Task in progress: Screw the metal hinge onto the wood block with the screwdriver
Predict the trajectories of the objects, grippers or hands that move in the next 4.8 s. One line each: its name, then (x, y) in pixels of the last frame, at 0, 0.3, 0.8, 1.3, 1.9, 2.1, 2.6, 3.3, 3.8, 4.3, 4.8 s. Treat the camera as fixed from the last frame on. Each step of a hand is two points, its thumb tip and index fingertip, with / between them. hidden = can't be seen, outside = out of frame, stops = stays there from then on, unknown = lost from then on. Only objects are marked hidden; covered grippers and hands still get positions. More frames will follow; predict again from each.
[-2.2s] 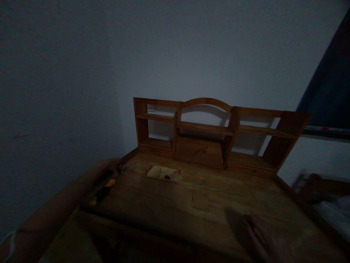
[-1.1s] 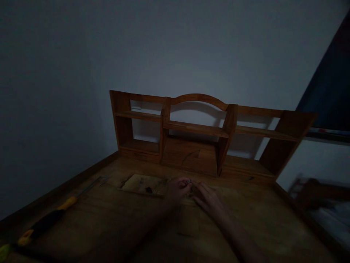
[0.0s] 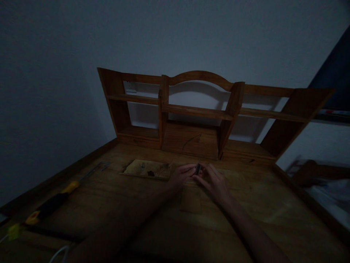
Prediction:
right hand: (198, 177)/(198, 165) (198, 177)/(199, 165) (198, 178)/(198, 166) (201, 172)/(197, 166) (199, 174)/(200, 172) (199, 173)/(200, 172) (199, 171)/(200, 170) (199, 171)/(198, 170) (201, 173)/(198, 170) (202, 172)/(200, 171) (204, 170)/(200, 170)

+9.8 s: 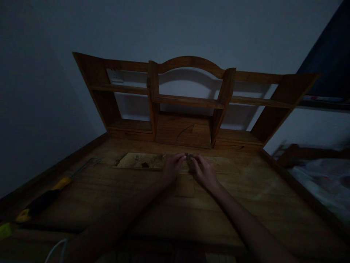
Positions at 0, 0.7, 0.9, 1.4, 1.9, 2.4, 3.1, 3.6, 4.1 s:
left hand: (185, 157)/(188, 156) (189, 161)/(193, 154) (190, 160)/(191, 155) (190, 161)/(192, 156) (192, 162)/(190, 157) (187, 158)/(189, 155) (187, 160)/(191, 155) (190, 162)/(191, 161) (190, 163)/(191, 165)

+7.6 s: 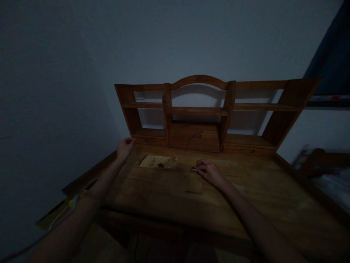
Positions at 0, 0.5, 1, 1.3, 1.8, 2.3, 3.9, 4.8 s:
right hand: (197, 170)/(194, 170) (197, 170)/(195, 170) (197, 170)/(195, 169) (197, 170)/(194, 170) (197, 171)/(195, 171) (197, 171)/(195, 171) (197, 170)/(195, 170) (142, 167)/(139, 161)

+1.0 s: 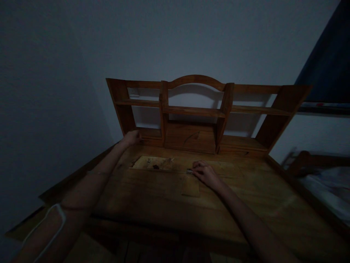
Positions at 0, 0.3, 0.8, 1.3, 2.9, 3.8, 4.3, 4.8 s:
yellow and black screwdriver: hidden (86, 186) (86, 186) (86, 186) (86, 186) (86, 186) (128, 155) (182, 116)
left hand: (144, 136)/(143, 139) (187, 159)/(187, 159) (189, 166)/(191, 165) (189, 167)/(190, 166) (190, 170)/(191, 168) unknown
right hand: (194, 173)/(191, 172) (193, 173)/(191, 173) (194, 173)/(191, 173) (193, 173)/(191, 174) (194, 172)/(191, 173) (135, 171)/(132, 164) unknown

